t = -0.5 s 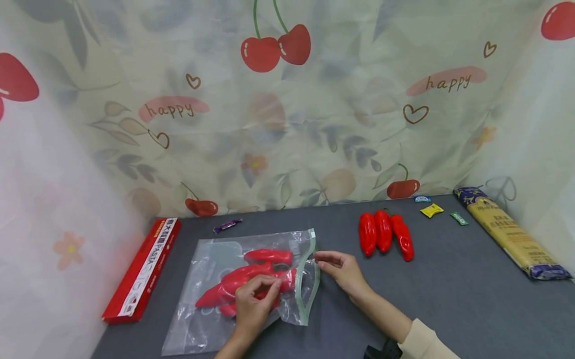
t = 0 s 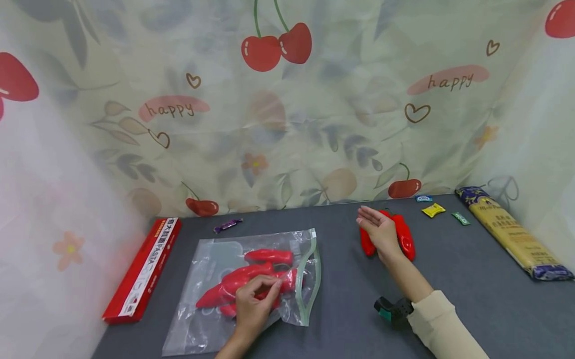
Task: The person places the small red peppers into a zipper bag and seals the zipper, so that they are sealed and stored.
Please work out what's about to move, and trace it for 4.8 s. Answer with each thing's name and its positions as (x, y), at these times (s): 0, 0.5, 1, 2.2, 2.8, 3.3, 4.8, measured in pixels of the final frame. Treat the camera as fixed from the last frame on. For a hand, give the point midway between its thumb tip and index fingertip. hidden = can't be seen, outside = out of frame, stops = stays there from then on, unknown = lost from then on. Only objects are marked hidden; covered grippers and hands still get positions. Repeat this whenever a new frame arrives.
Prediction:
small red pepper: (367, 239) (367, 239) (366, 237) (343, 261) (313, 277) (320, 273) (286, 289)
right hand: (356, 212) (364, 206) (359, 213) (350, 227) (328, 244) (343, 247) (307, 277)

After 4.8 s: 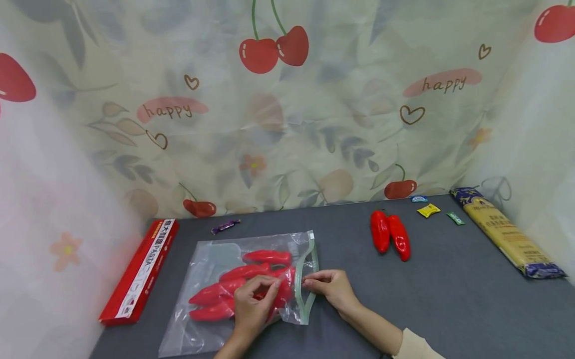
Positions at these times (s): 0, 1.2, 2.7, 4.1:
small red pepper: (380, 230) (380, 230) (368, 246) (312, 271)
right hand: (305, 276) (374, 207) (355, 224) (330, 245)

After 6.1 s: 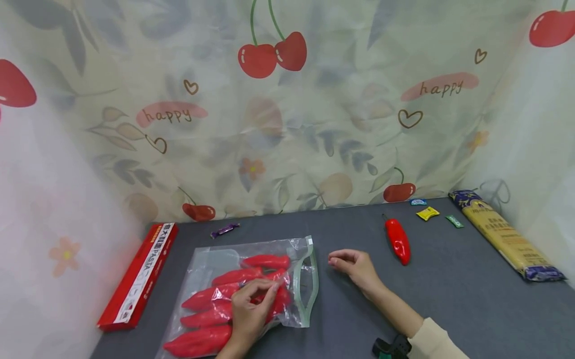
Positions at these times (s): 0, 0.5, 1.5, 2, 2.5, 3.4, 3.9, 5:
small red pepper: (397, 240) (397, 240) (395, 248) (384, 249) (342, 254) (309, 285) (306, 290) (280, 302)
right hand: (329, 254) (390, 208) (389, 222) (384, 226) (350, 232) (318, 254) (319, 255) (303, 272)

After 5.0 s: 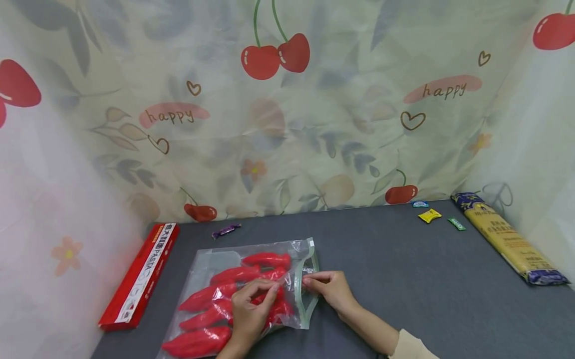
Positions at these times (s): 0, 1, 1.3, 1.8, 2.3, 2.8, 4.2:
clear zipper bag: (241, 298) (244, 298) (271, 282) (313, 234) (326, 225) stops
left hand: (278, 280) (298, 302) (290, 273) (277, 167) (279, 160) (275, 171) (257, 176)
right hand: (304, 274) (308, 263) (317, 235) (321, 171) (324, 154) (282, 168) (388, 150)

